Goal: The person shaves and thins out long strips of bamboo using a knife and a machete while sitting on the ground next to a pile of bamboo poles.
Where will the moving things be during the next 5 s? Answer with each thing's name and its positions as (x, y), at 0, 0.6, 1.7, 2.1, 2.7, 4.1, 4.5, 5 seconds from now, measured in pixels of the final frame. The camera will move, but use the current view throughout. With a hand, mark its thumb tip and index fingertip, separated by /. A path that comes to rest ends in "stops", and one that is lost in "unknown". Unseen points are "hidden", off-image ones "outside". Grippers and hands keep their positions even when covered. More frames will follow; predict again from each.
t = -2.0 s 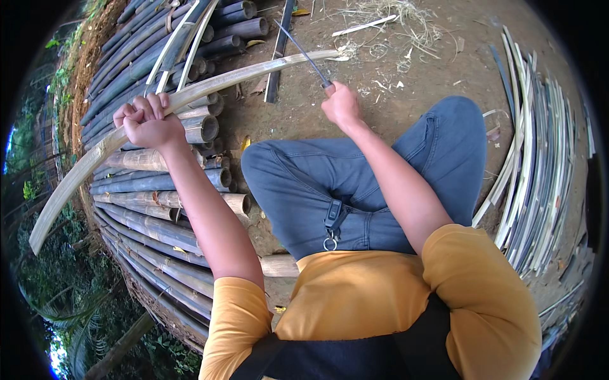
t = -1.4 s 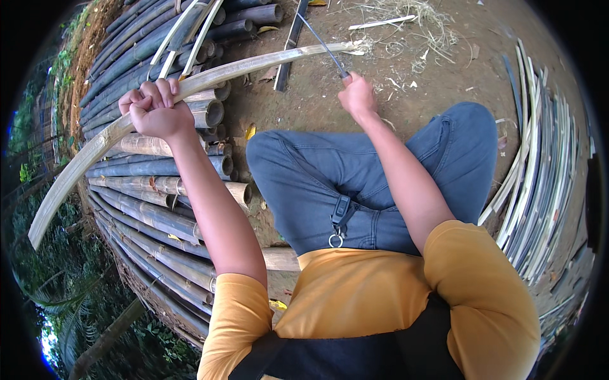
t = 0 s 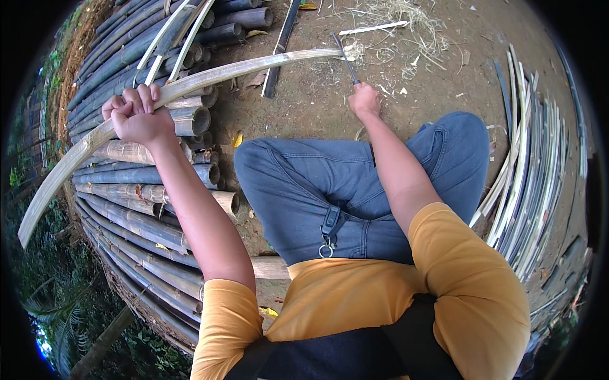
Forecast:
long knife with reddish handle: (348, 65) (350, 66) (324, 62) (315, 59) (312, 61) (308, 63) (320, 64) (320, 60)
right hand: (357, 85)/(359, 88) (359, 87)/(361, 91) (341, 86)/(343, 91) (336, 87)/(337, 89) (331, 89)/(334, 89) (334, 90)/(336, 91) stops

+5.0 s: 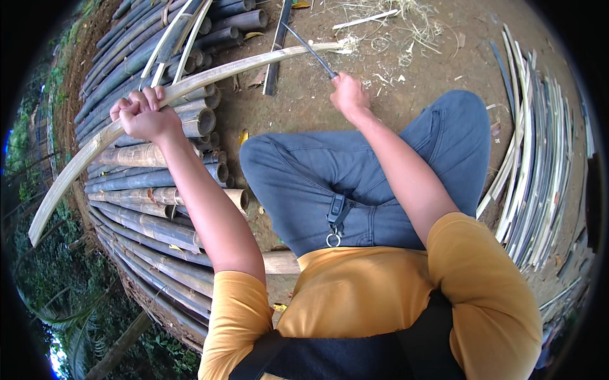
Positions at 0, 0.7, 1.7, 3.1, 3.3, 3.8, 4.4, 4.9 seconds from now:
long knife with reddish handle: (316, 56) (317, 59) (323, 56) (309, 55) (326, 56) (329, 54) (337, 56) (342, 57)
right hand: (335, 83)/(338, 85) (339, 85)/(344, 87) (339, 81)/(341, 84) (331, 80)/(333, 82) (339, 79)/(341, 82) (339, 78)/(342, 80) (348, 77)/(350, 80) (352, 77)/(353, 80)

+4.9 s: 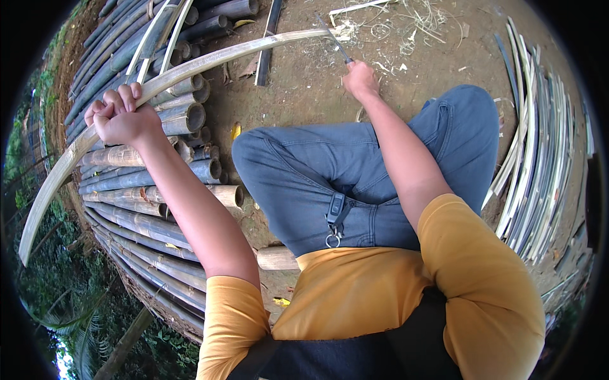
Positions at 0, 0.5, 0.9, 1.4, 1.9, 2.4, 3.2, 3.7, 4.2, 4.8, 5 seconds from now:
long pale bamboo strip: (160, 83) (160, 87) (155, 84) (138, 78) (152, 90) (150, 83) (163, 72) (167, 77) (153, 86) (154, 77) (152, 76)
long knife with reddish handle: (339, 45) (331, 44) (329, 45) (384, 45) (316, 50) (316, 42) (327, 46) (323, 43) (321, 48) (343, 51) (339, 47)
left hand: (113, 104)/(104, 111) (114, 108)/(105, 113) (111, 94)/(108, 104) (107, 69)/(107, 84) (93, 91)/(121, 95) (108, 82)/(111, 92) (113, 77)/(105, 93) (110, 86)/(105, 102) (113, 87)/(111, 99) (98, 84)/(106, 93) (80, 87)/(102, 93)
right hand: (349, 65)/(350, 68) (348, 68)/(350, 71) (340, 72)/(344, 76) (377, 74)/(376, 75) (333, 91)/(339, 85) (340, 74)/(341, 75) (344, 77)/(347, 78) (342, 78)/(344, 78) (346, 79)/(347, 78) (350, 74)/(353, 76) (348, 73)/(351, 76)

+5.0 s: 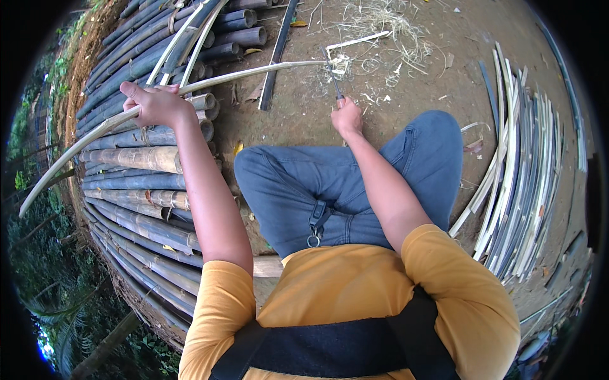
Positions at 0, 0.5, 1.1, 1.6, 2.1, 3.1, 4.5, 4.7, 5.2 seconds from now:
long pale bamboo strip: (181, 91) (181, 89) (171, 81) (173, 82) (172, 93) (172, 96) (171, 99) (171, 99) (172, 93)
long knife with reddish handle: (334, 79) (329, 80) (317, 77) (330, 78) (328, 77) (336, 80) (335, 75) (341, 76) (333, 78)
left hand: (122, 86)/(138, 96) (118, 83)/(132, 92) (142, 64)/(139, 84) (139, 67)/(139, 91) (145, 78)/(139, 101) (142, 83)/(140, 105) (141, 85)/(142, 106) (142, 86)/(143, 106) (143, 81)/(142, 89)

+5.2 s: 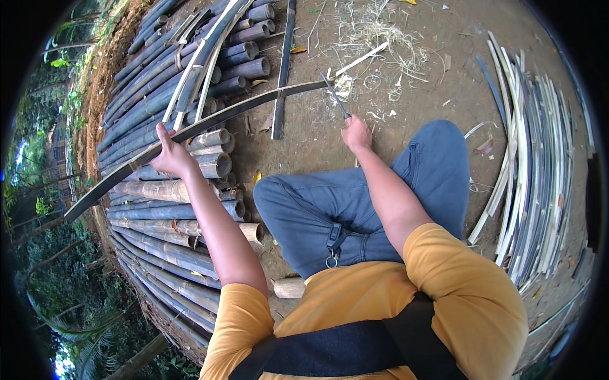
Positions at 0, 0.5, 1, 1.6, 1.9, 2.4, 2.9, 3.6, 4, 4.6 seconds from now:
long pale bamboo strip: (187, 133) (189, 134) (187, 147) (206, 183) (199, 176) (179, 168) (198, 182) (193, 174) (196, 180) (195, 170)
long knife with reddish handle: (338, 101) (340, 98) (343, 60) (336, 104) (322, 106) (335, 94) (334, 89) (286, 133) (299, 119) (274, 143)
left hand: (159, 125)/(159, 131) (162, 127)/(159, 134) (178, 140)/(168, 146) (204, 169)/(196, 171) (199, 163)/(193, 162) (187, 149)/(185, 150) (208, 167)/(195, 173) (201, 153)/(197, 163) (204, 157)/(198, 167) (197, 155)/(192, 164)
right hand: (350, 119)/(353, 121) (351, 120)/(353, 122) (363, 82)/(365, 86) (358, 119)/(359, 118) (353, 123)/(356, 121) (359, 109)/(362, 111) (360, 111)/(362, 109) (317, 162)/(321, 153) (323, 148)/(325, 142) (308, 166)/(313, 163)

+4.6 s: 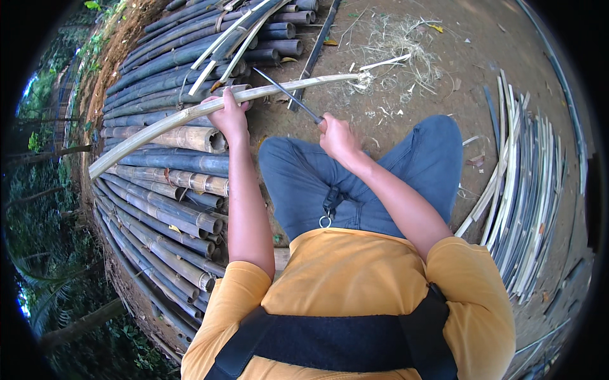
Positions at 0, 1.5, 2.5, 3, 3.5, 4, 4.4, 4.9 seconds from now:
long pale bamboo strip: (221, 103) (220, 96) (223, 78) (232, 58) (229, 68) (218, 80) (215, 81) (218, 86)
long knife with reddish handle: (297, 102) (301, 91) (318, 86) (337, 86) (344, 84) (339, 85) (329, 86) (330, 88)
left hand: (228, 89)/(220, 97) (237, 81)/(232, 86) (258, 67)/(252, 71) (272, 59)/(266, 62) (267, 60)/(260, 64) (248, 64)/(243, 69) (243, 64)/(238, 69) (243, 69)/(238, 75)
right hand: (322, 128)/(326, 128) (319, 120)/(323, 119) (343, 122)/(346, 119) (355, 122)/(358, 119) (360, 116)/(363, 116) (358, 112)/(362, 112) (352, 111)/(354, 111) (348, 113)/(350, 112)

